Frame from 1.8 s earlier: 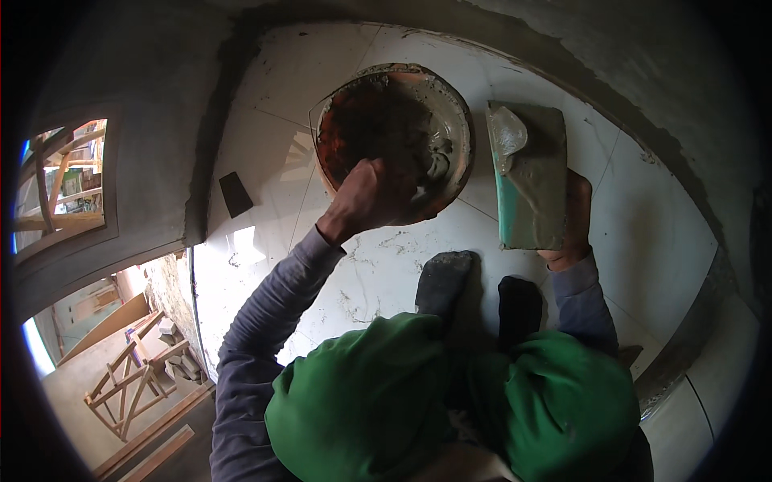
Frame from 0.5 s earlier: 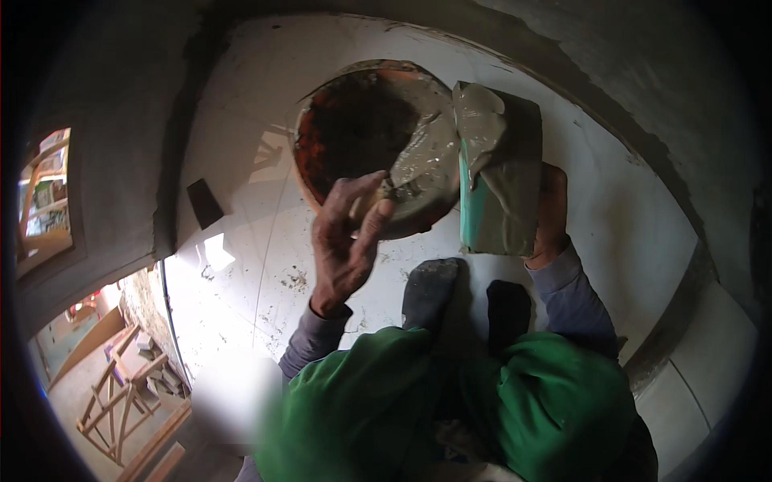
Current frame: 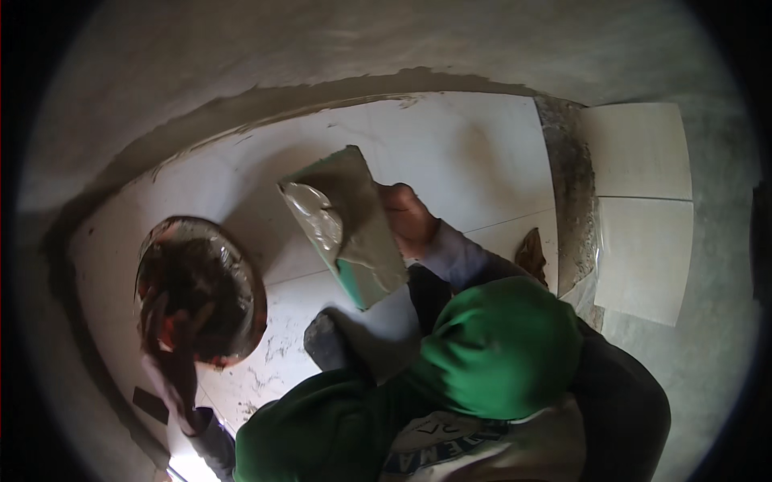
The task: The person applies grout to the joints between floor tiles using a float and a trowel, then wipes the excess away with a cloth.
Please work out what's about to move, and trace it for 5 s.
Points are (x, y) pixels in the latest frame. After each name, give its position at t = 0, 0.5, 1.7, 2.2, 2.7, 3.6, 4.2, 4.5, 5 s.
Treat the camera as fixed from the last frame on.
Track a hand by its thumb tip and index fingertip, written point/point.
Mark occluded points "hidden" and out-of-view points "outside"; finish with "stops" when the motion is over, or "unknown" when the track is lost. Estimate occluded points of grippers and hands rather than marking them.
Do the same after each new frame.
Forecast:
green grout float: (344, 227) (499, 136) (522, 102) (460, 97) (511, 96) (490, 103) (472, 93) (483, 109) (455, 100)
left hand: (177, 316)/(161, 294) (216, 290)/(207, 263) (222, 296)/(216, 266) (242, 281)/(230, 254) (239, 291)/(228, 267) (264, 305)/(245, 275) (289, 324)/(275, 276) (274, 322)/(264, 275) (244, 337)/(237, 298)
right hand: (362, 212)/(335, 199) (511, 142)/(500, 126) (533, 104)/(531, 99) (470, 102)/(471, 96) (518, 98)/(518, 95) (505, 102)/(501, 95) (481, 99)/(481, 92) (501, 106)/(498, 102) (467, 100)/(465, 92)

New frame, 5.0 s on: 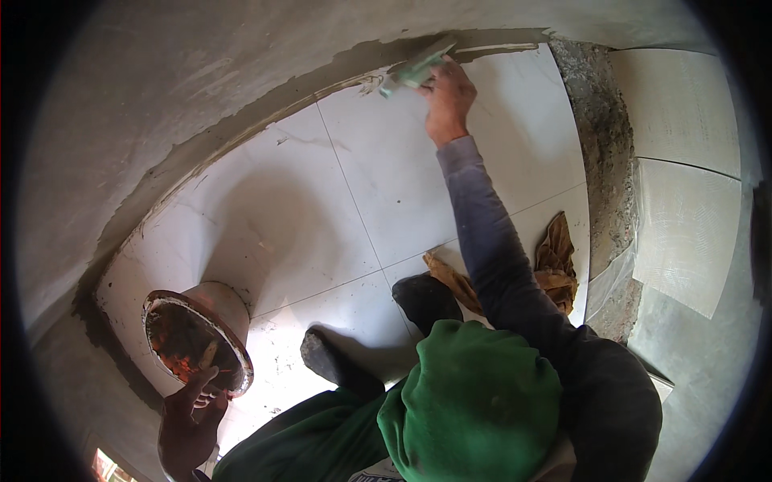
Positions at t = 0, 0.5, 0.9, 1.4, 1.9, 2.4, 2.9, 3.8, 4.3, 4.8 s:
green grout float: (416, 67) (501, 69) (536, 53) (466, 63) (367, 87) (368, 73) (443, 63) (409, 91) (386, 72) (537, 52)
left hand: (222, 400)/(212, 366) (218, 398)/(207, 364) (218, 398)/(207, 366) (219, 407)/(206, 374) (221, 415)/(211, 380) (222, 414)/(211, 383) (223, 419)/(212, 387) (223, 413)/(212, 380) (221, 374)/(209, 343) (225, 355)/(210, 325)
right hand: (431, 65)/(429, 54) (520, 70)/(517, 66) (550, 50)/(546, 46) (482, 58)/(476, 51) (384, 79)/(377, 72) (380, 71)/(384, 63) (464, 57)/(459, 54) (426, 85)/(423, 86) (412, 71)/(411, 60) (555, 47)/(548, 40)

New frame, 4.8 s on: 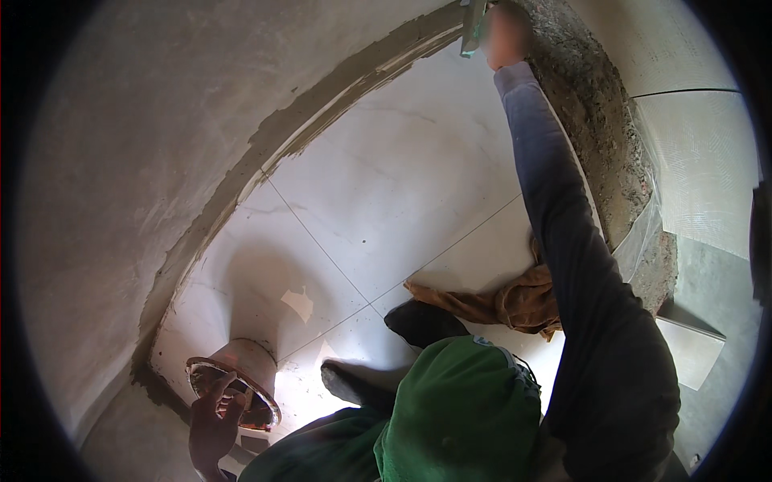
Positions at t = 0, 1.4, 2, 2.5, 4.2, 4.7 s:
green grout float: (474, 27) (459, 47) (411, 55) (317, 127) (232, 210) (339, 123)
left hand: (244, 399)/(233, 378) (247, 401)/(236, 382) (262, 413)/(247, 388) (257, 430)/(242, 404) (261, 444)/(248, 420) (259, 442)/(247, 418)
right hand: (490, 13)/(481, 8) (477, 33)/(471, 27) (429, 45)/(426, 36) (330, 118)/(327, 102) (241, 205)/(241, 190) (347, 115)/(351, 100)

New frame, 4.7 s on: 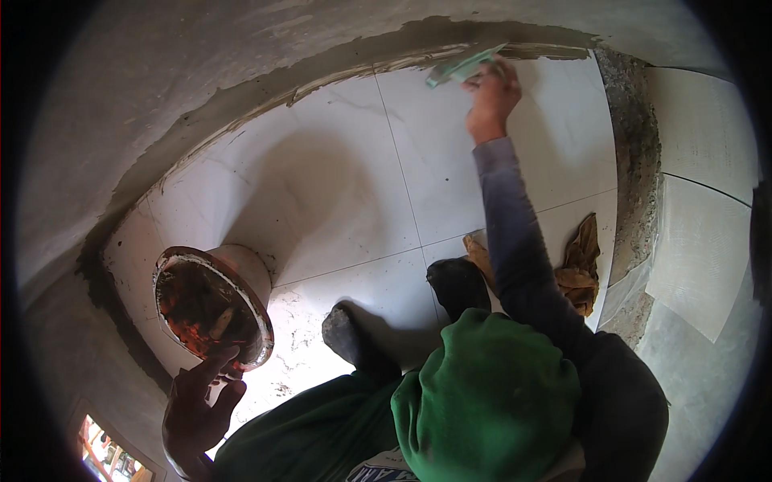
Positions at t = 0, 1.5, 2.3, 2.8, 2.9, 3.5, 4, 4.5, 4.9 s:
green grout float: (464, 65) (332, 71) (426, 146) (416, 173) (372, 215) (215, 348) (231, 192) (232, 216) (397, 174)
left hand: (240, 389)/(230, 351) (246, 391)/(238, 353) (287, 370)/(276, 328) (209, 298)/(196, 247) (157, 308)/(141, 256) (174, 362)/(173, 343) (176, 364)/(176, 345) (181, 358)/(180, 342) (161, 369)/(152, 352)
right hand: (479, 62)/(484, 53) (340, 78)/(354, 66) (455, 138)/(430, 110) (443, 158)/(410, 136) (397, 190)/(360, 173) (238, 327)/(211, 334) (251, 178)/(213, 193) (248, 203)/(223, 206) (414, 156)/(396, 133)

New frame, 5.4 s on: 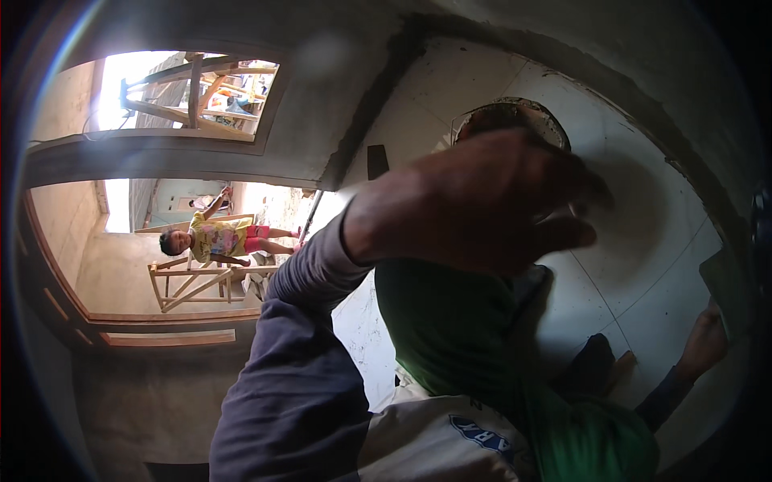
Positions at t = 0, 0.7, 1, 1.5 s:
green grout float: (726, 284) (729, 371) hidden hidden
left hand: (575, 238)/(591, 219) (616, 279)/(635, 254) (607, 264)/(620, 242) (626, 294)/(645, 258)
right hand: (737, 322)/(738, 293) (710, 398)/(717, 382) unknown

